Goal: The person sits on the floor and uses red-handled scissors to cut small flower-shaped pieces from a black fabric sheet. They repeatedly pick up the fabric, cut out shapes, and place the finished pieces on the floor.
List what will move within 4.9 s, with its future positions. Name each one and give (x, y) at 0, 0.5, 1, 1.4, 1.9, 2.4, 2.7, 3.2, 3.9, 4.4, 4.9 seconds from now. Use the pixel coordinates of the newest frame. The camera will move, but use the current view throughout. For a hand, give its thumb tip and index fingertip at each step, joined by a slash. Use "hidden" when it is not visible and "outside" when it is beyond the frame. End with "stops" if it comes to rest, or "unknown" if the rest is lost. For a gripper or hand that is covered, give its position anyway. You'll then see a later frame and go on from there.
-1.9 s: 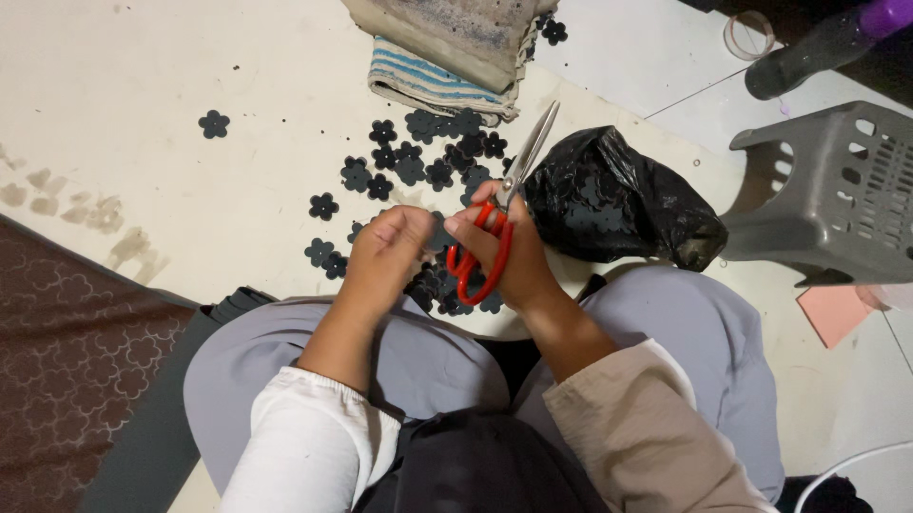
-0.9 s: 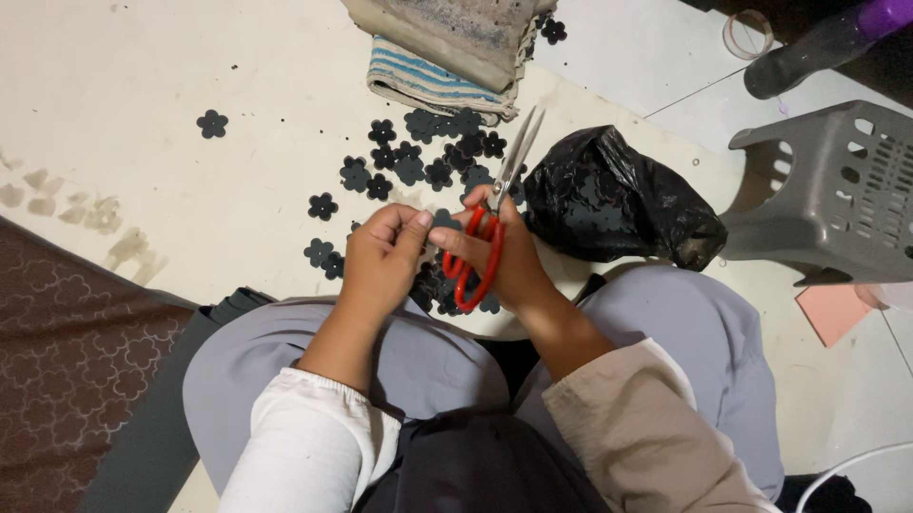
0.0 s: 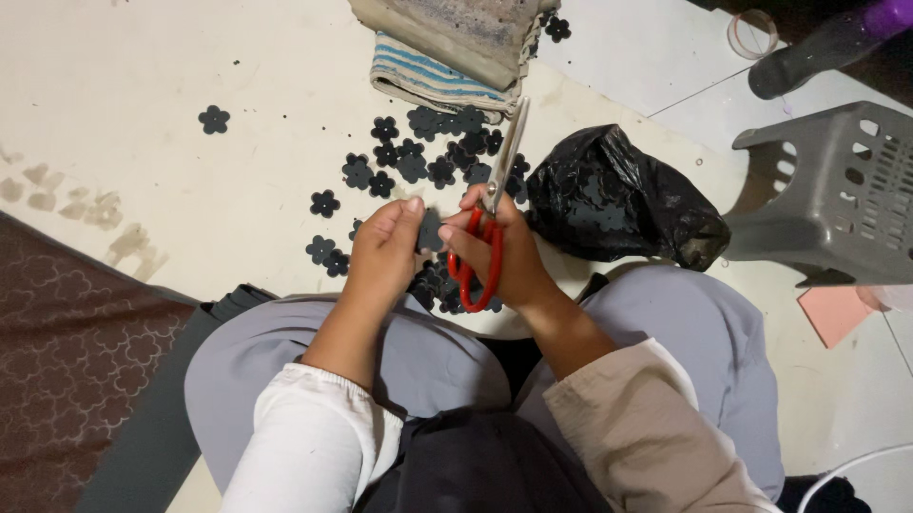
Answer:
red-handled scissors: (489, 209) (498, 206) (641, 168) (595, 167) (535, 186) (508, 198) (495, 205) (508, 198) (647, 162) (554, 177) (516, 207)
black fabric flower: (357, 229) (357, 229) (357, 229) (365, 231) (374, 232) (422, 216) (449, 221) (446, 220) hidden hidden hidden
black fabric flower: (325, 204) (325, 204) (325, 204) (325, 204) (325, 204) (325, 204) (325, 204) (325, 204) (326, 201) (380, 187) (455, 230)
left hand: (412, 201)/(431, 219) (433, 215)/(436, 227) (330, 200)/(333, 168) (381, 236)/(364, 215) (380, 241)/(360, 220) (406, 214)/(411, 214) (431, 220)/(436, 219) (455, 231)/(455, 217) (330, 199)/(313, 187) (386, 191)/(368, 177) (459, 240)/(448, 226)
right hand: (448, 232)/(464, 208) (454, 227)/(471, 204) (607, 176)/(637, 152) (559, 176)/(582, 153) (506, 199)/(523, 176) (475, 215)/(487, 187) (460, 227)/(473, 202) (466, 216)/(484, 194) (602, 165)/(642, 143) (518, 190)/(538, 163) (470, 234)/(492, 201)

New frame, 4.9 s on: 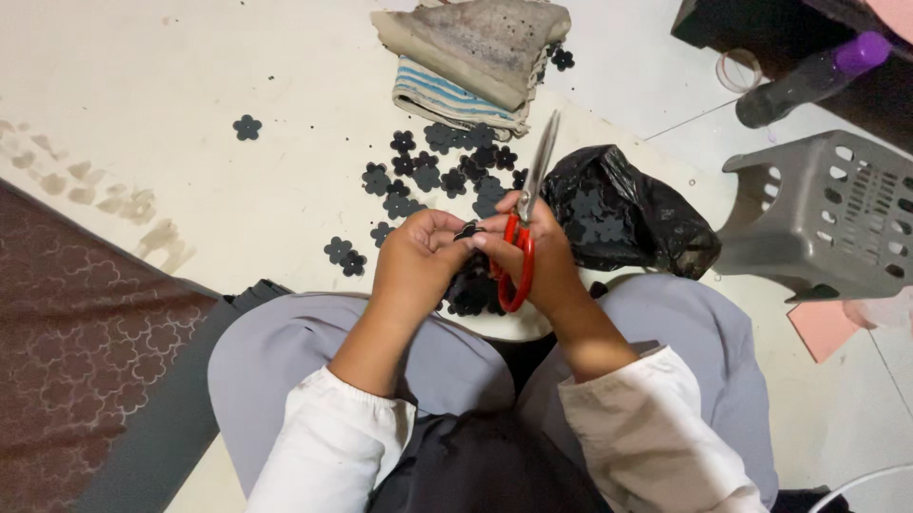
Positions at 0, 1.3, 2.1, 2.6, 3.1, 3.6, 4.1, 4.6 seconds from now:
red-handled scissors: (522, 215) (544, 223) (593, 208) (609, 190) (513, 222) (522, 214) (530, 212) (517, 222)
black fabric flower: (382, 234) (382, 234) (387, 228) (392, 228) (467, 240) (467, 225) (471, 219) (465, 233)
left hand: (468, 245)/(458, 232) (430, 231)/(449, 237) (394, 239)/(374, 220) (404, 236)/(387, 222) (452, 230)/(458, 233) (472, 247)/(467, 233) (460, 248)/(465, 224) (450, 233)/(456, 241)
right hand: (479, 239)/(499, 210) (502, 238)/(521, 221) (573, 227)/(582, 203) (578, 193)/(599, 175) (475, 243)/(492, 218) (481, 231)/(502, 209) (489, 224)/(509, 206) (472, 235)/(493, 214)

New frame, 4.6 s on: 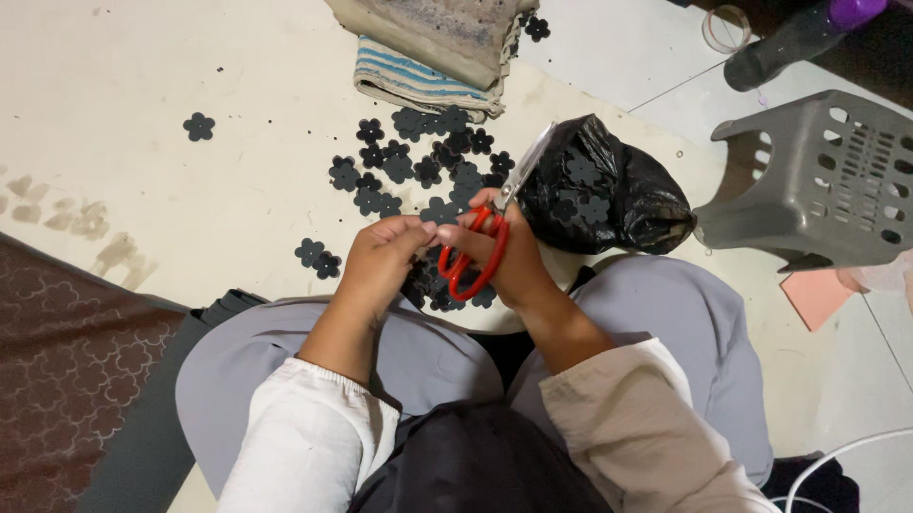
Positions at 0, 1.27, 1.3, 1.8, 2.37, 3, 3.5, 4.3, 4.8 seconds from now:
red-handled scissors: (498, 209) (492, 210) (491, 210) (479, 217) (472, 214) (490, 190) (490, 193) (620, 151) (525, 176)
black fabric flower: (437, 234) (442, 224) (441, 222) (442, 227) (432, 229) (446, 214) (444, 214) hidden hidden
left hand: (428, 226)/(436, 233) (421, 215)/(430, 221) (425, 217)/(431, 222) (427, 212)/(437, 223) (426, 215)/(436, 225) (435, 211)/(438, 222) (450, 221)/(443, 219) (365, 187)/(369, 170) (387, 208)/(390, 184)
right hand: (451, 227)/(473, 202) (453, 235)/(467, 210) (453, 236)/(466, 211) (447, 244)/(457, 215) (440, 233)/(453, 209) (459, 209)/(471, 187) (458, 211)/(470, 189) (579, 153)/(610, 143) (494, 191)/(513, 172)

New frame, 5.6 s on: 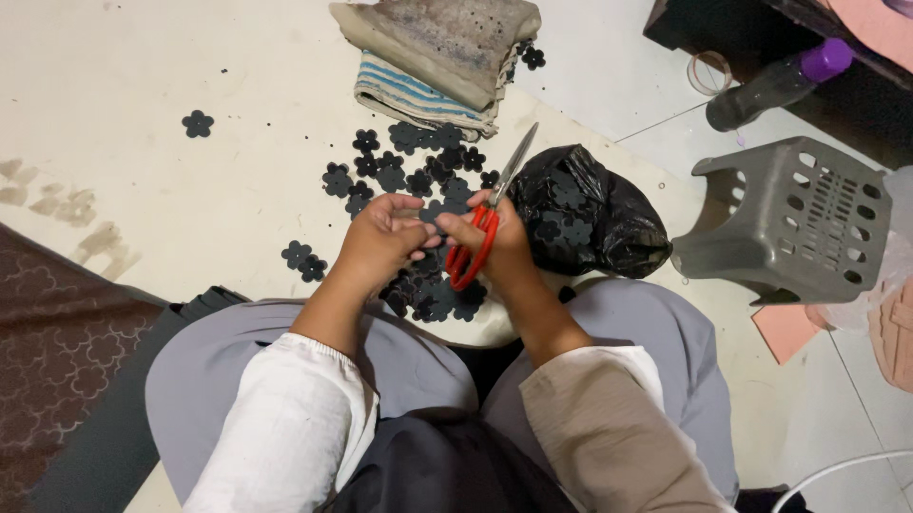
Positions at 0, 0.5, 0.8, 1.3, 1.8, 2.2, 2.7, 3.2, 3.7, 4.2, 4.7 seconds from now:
red-handled scissors: (491, 204) (492, 205) (493, 207) (497, 207) (490, 208) (485, 210) (596, 187) (494, 208) (498, 215) (497, 220) (482, 224)
black fabric flower: (358, 205) (358, 205) (358, 205) (358, 205) (358, 205) (358, 205) (358, 205) (387, 205) (430, 240) (442, 233) (440, 229)
left hand: (428, 230)/(424, 207) (433, 227)/(428, 217) (426, 210)/(429, 216) (425, 219)/(428, 212) (440, 224)/(434, 215) (430, 221)/(434, 222) (349, 202)/(336, 201) (407, 214)/(385, 205) (423, 231)/(426, 228) (448, 256)/(431, 215) (429, 223)/(435, 234)
right hand: (450, 218)/(472, 201) (456, 223)/(474, 200) (455, 223)/(473, 201) (465, 214)/(472, 207) (452, 228)/(468, 205) (451, 235)/(469, 210) (555, 190)/(589, 178) (465, 223)/(482, 200) (461, 226)/(476, 212) (463, 239)/(478, 216) (447, 243)/(462, 220)

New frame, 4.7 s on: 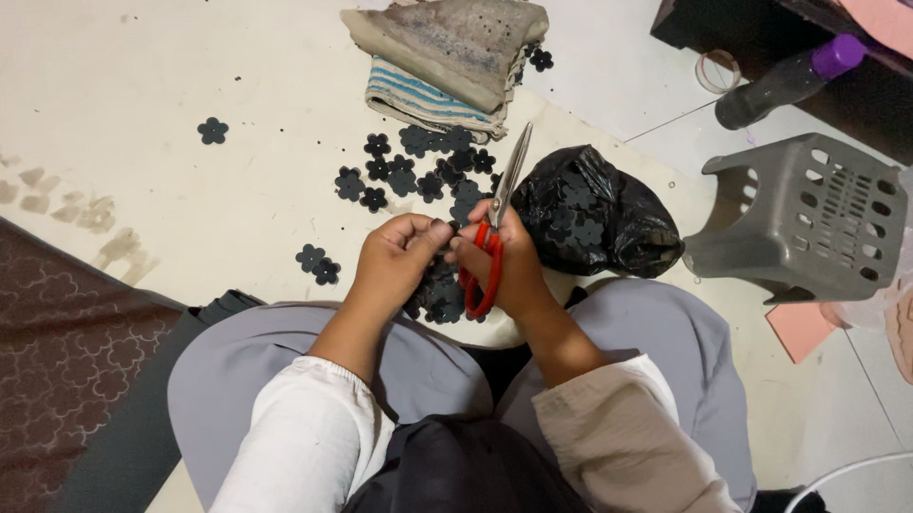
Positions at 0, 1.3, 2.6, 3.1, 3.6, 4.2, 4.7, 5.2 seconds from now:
red-handled scissors: (492, 225) (542, 199) (516, 213) (524, 208) (514, 212) (506, 211) (504, 213) (515, 207)
black fabric flower: (349, 185) (352, 188) (453, 221) (464, 231) (454, 236) (446, 225) (443, 226) (457, 219)
left hand: (441, 225)/(446, 235) (355, 197)/(340, 188) (453, 229)/(452, 226) (451, 246)/(455, 229) (443, 218)/(449, 235) (434, 206)/(450, 227) (424, 201)/(440, 228) (410, 194)/(417, 228)
right hand: (458, 245)/(473, 222) (509, 211)/(529, 199) (472, 223)/(490, 201) (480, 221)/(502, 202) (470, 223)/(493, 205) (464, 223)/(485, 201) (462, 227)/(483, 204) (476, 222)/(499, 204)

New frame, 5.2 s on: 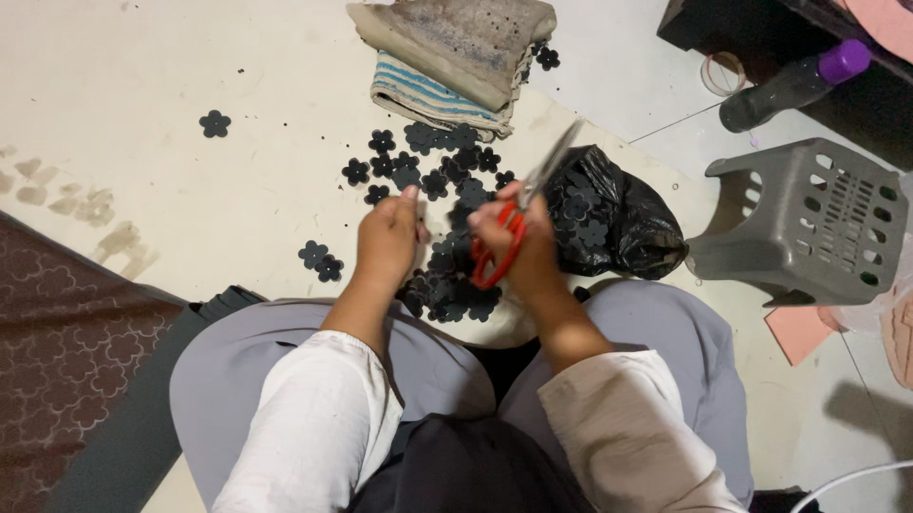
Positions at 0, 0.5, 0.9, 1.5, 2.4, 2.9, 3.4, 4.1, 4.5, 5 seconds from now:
red-handled scissors: (519, 207) (607, 182) (481, 219) (464, 220) (472, 216) (484, 212) (494, 208) stops
black fabric flower: (377, 195) (377, 195) (377, 195) (388, 189) (389, 202) (433, 219) (445, 221) (453, 223) (452, 221) (444, 218)
left hand: (414, 191)/(419, 226) (346, 165)/(351, 167) (387, 197)/(367, 182) (391, 178)/(385, 171) (383, 207)/(382, 195) (437, 221)/(434, 218) (438, 209)/(445, 216) (450, 214)/(452, 224) (449, 221)/(451, 225) (446, 210)/(443, 224)
right hand: (480, 221)/(503, 203) (577, 179)/(599, 168) (464, 237)/(482, 209) (446, 242)/(464, 207) (449, 233)/(466, 200) (447, 222)/(459, 202) (461, 225)/(474, 201) (458, 228)/(477, 208) stops

